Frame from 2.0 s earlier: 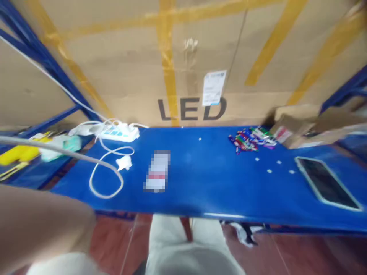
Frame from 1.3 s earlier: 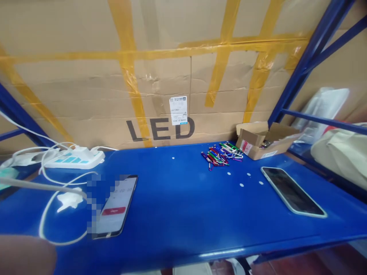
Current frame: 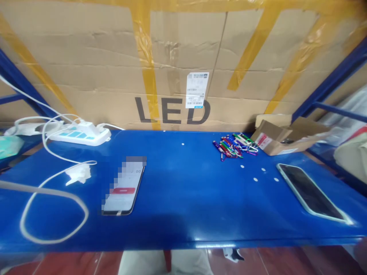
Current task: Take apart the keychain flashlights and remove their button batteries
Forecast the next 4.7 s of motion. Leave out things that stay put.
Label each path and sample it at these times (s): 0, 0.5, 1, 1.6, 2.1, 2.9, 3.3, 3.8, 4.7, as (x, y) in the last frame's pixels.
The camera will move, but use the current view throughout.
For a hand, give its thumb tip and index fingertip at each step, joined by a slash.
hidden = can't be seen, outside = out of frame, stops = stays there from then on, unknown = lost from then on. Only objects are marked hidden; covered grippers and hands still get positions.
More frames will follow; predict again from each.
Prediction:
smartphone with lit timer screen: (124, 187) (124, 187) (127, 182) (125, 151) stops
red flashlight body: hidden hidden hidden hidden (229, 149) (223, 144) (212, 141) (182, 176) (186, 166)
red carabiner clip: hidden hidden hidden hidden hidden hidden hidden (191, 174) (197, 159)

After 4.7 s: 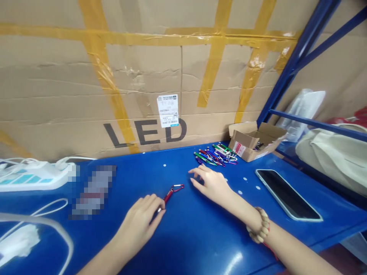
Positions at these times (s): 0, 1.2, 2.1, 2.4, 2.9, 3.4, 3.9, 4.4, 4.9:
smartphone in pale green case: (286, 194) hidden (243, 188) stops
red flashlight body: (167, 198) (172, 207) (172, 208) (172, 209) (172, 208) (173, 207) (172, 204) (164, 201) (158, 215)
red carabiner clip: (178, 187) (177, 195) (178, 195) (178, 196) (178, 195) (179, 194) (179, 198) (179, 202) (173, 211)
left hand: (161, 207)/(163, 212) (165, 224)/(172, 225) (165, 222)/(173, 224) (166, 223)/(173, 225) (165, 223)/(172, 225) (164, 217)/(172, 219) (163, 213)/(169, 216) (156, 199)/(160, 197) (165, 214)/(164, 204)

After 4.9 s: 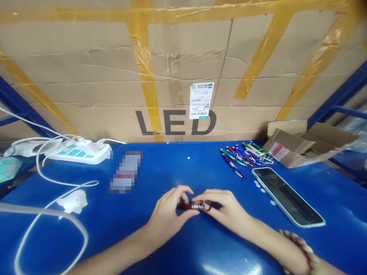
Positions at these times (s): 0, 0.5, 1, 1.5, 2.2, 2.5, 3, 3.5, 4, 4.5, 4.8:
red flashlight body: (186, 205) (179, 198) (179, 204) (180, 197) (182, 197) (177, 195) (178, 201) (176, 203) (176, 207) (181, 210) (180, 208)
red carabiner clip: (202, 205) (197, 189) (196, 194) (183, 195) (196, 194) (196, 196) (201, 198) (197, 199) (196, 203) (202, 207) (202, 204)
left hand: (192, 206)/(191, 196) (187, 194)/(192, 190) (191, 196)/(196, 198) (180, 196)/(187, 192) (188, 201)/(190, 191) (186, 191)/(184, 192) (192, 194)/(190, 201) (191, 194)/(185, 207) (190, 198)/(187, 209) (189, 203)/(189, 210) (188, 201)/(186, 208)
right hand: (199, 202)/(193, 204) (201, 192)/(193, 190) (197, 199)/(192, 185) (182, 202)/(177, 185) (193, 198)/(185, 193) (195, 202)/(185, 197) (197, 201)/(189, 193) (196, 204)/(187, 191) (195, 209)/(191, 202) (195, 208)/(200, 220) (195, 205)/(197, 214)

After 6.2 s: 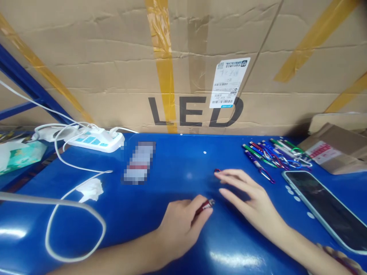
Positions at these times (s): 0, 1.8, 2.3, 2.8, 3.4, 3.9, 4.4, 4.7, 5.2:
red flashlight body: (202, 208) (204, 213) (207, 200) (206, 207) (190, 204) (187, 200) (203, 190) (204, 189) (208, 194)
silver flashlight end cap: (212, 202) (216, 208) (219, 196) (217, 204) (200, 199) (193, 200) (207, 190) (213, 189) (217, 193)
right hand: (221, 190)/(214, 178) (216, 204)/(213, 205) (220, 195)/(218, 195) (219, 205)/(216, 208) (249, 163)/(272, 144) (239, 171)/(244, 151) (209, 190)/(208, 192) (213, 193)/(211, 189) (218, 195)/(211, 192)

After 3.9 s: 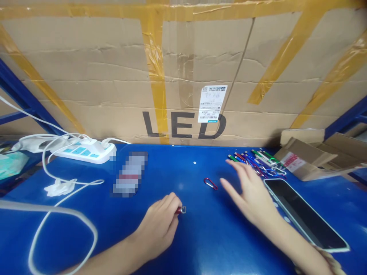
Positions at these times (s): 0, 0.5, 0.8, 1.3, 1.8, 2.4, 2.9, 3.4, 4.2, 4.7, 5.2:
red flashlight body: (178, 210) (192, 199) (194, 198) (198, 203) (195, 200) (186, 192) (189, 191) (193, 200) (215, 240) (231, 244) (208, 213)
silver flashlight end cap: (183, 209) (197, 199) (202, 197) (205, 201) (202, 198) (204, 190) (203, 185) stops
left hand: (173, 211)/(179, 218) (193, 199)/(193, 204) (197, 199)/(200, 199) (198, 205)/(202, 200) (194, 198)/(197, 203) (186, 196)/(200, 199) (186, 190)/(194, 184) (199, 204)/(197, 198) (191, 197)/(194, 187) outside (198, 204)/(208, 204)
right hand: (224, 180)/(228, 161) (198, 199)/(197, 200) (201, 201)/(200, 197) (205, 202)/(200, 201) (203, 196)/(201, 197) (207, 190)/(204, 190) (208, 187)/(203, 185) (198, 203)/(192, 193) (207, 191)/(202, 191) (224, 234)/(214, 213) (217, 213)/(212, 206)

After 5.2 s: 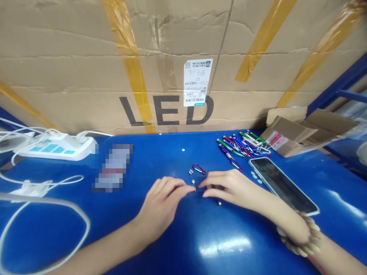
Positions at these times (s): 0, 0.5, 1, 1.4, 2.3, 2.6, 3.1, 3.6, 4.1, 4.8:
red flashlight body: (195, 198) (177, 177) (178, 179) (178, 183) (169, 168) stops
silver button battery: (220, 203) (204, 193) (195, 184) stops
purple keychain flashlight: (229, 157) (229, 157) (229, 157) (226, 152) (187, 180) (182, 189) (180, 189) (178, 187) (181, 198) (175, 199)
left hand: (183, 192)/(194, 190) (178, 181)/(181, 176) (180, 188)/(184, 188) (181, 197)/(174, 201) (182, 188)/(178, 169) (182, 189)/(182, 190) (179, 189)/(185, 183) (178, 189)/(184, 182) (182, 197)/(190, 192) (184, 200)/(185, 195)
right hand: (202, 197)/(199, 191) (203, 196)/(201, 194) (213, 166)/(208, 165) (224, 158)/(223, 151) (205, 185)/(198, 184) (201, 194)/(191, 189) (203, 191)/(195, 186) (197, 184)/(192, 181) (194, 201)/(184, 185) (197, 198)/(183, 185)

